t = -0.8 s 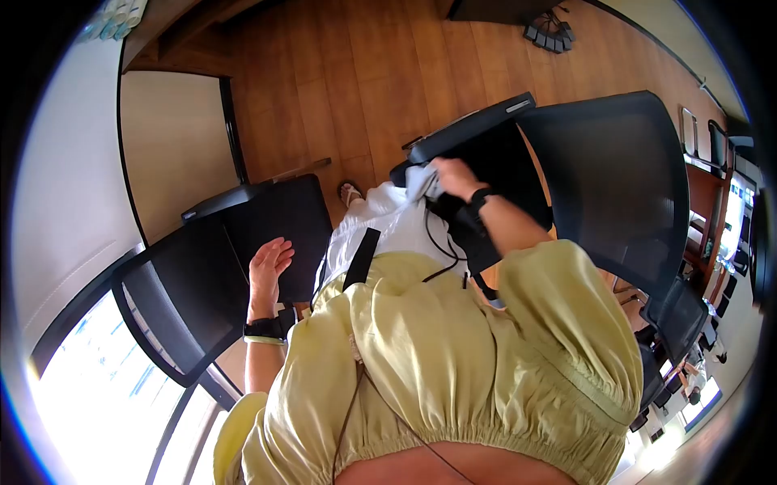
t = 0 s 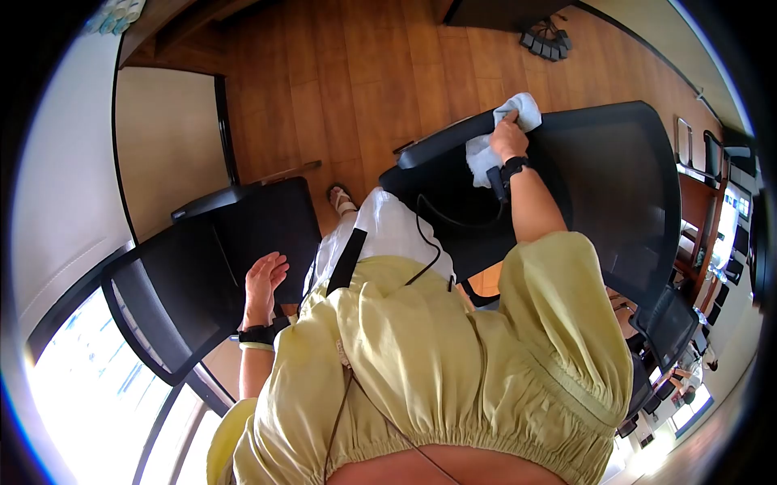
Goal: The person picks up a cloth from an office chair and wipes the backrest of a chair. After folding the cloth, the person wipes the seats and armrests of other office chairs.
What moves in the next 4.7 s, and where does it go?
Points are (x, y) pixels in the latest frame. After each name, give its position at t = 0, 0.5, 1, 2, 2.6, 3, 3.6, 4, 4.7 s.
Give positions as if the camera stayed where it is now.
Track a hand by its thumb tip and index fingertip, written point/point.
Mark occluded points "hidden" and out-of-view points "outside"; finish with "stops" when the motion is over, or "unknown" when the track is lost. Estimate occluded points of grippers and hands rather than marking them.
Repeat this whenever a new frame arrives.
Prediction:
light gray cleaning cloth: (504, 127) (496, 133) (463, 147) (415, 137) (512, 91) (407, 147) (399, 155) (437, 227) (503, 342)
left hand: (270, 257)/(278, 253) (270, 253)/(278, 248) (269, 254)/(278, 249) (272, 270)/(278, 268) (275, 257)/(281, 255) (275, 257)/(282, 254) (279, 264)/(283, 259) (289, 295)/(294, 290) (319, 321)/(322, 318)
right hand: (500, 132)/(520, 111) (489, 133)/(509, 118) (466, 139)/(467, 140) (396, 168)/(397, 162) (507, 104)/(506, 97) (390, 169)/(387, 173) (397, 174)/(387, 173) (452, 228)/(443, 215) (519, 337)/(510, 332)

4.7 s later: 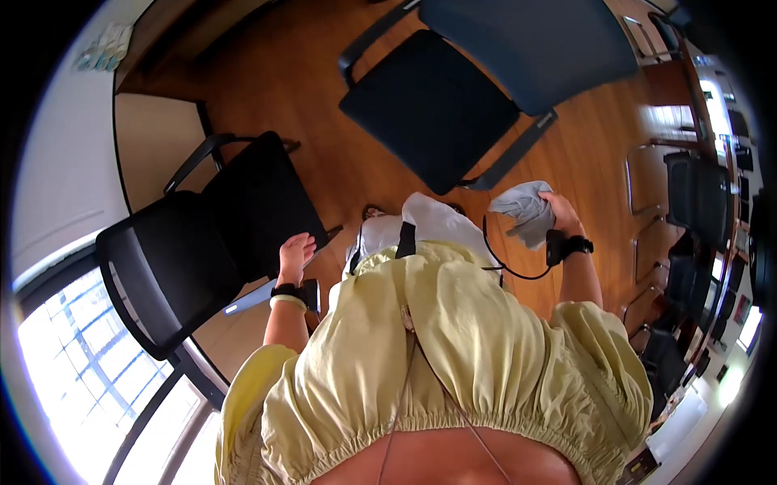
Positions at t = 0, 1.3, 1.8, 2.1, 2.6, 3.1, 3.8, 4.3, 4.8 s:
light gray cleaning cloth: (526, 210) (557, 126) (535, 126) (544, 135) (548, 124) (488, 174) (549, 124) (465, 214) (523, 115)
left hand: (304, 238)/(309, 237) (430, 278)/(428, 275) (425, 262)/(423, 260) (422, 268)/(421, 265) (424, 273)/(421, 270) (422, 275)/(422, 272) (413, 296)/(411, 294) (423, 286)/(419, 281) (416, 310)/(416, 309)
right hand: (541, 193)/(529, 196) (552, 135)/(552, 120) (527, 140)/(528, 137) (559, 135)/(552, 127) (539, 144)/(535, 127) (486, 198)/(482, 194) (553, 124)/(551, 112) (469, 204)/(459, 201) (529, 133)/(528, 114)

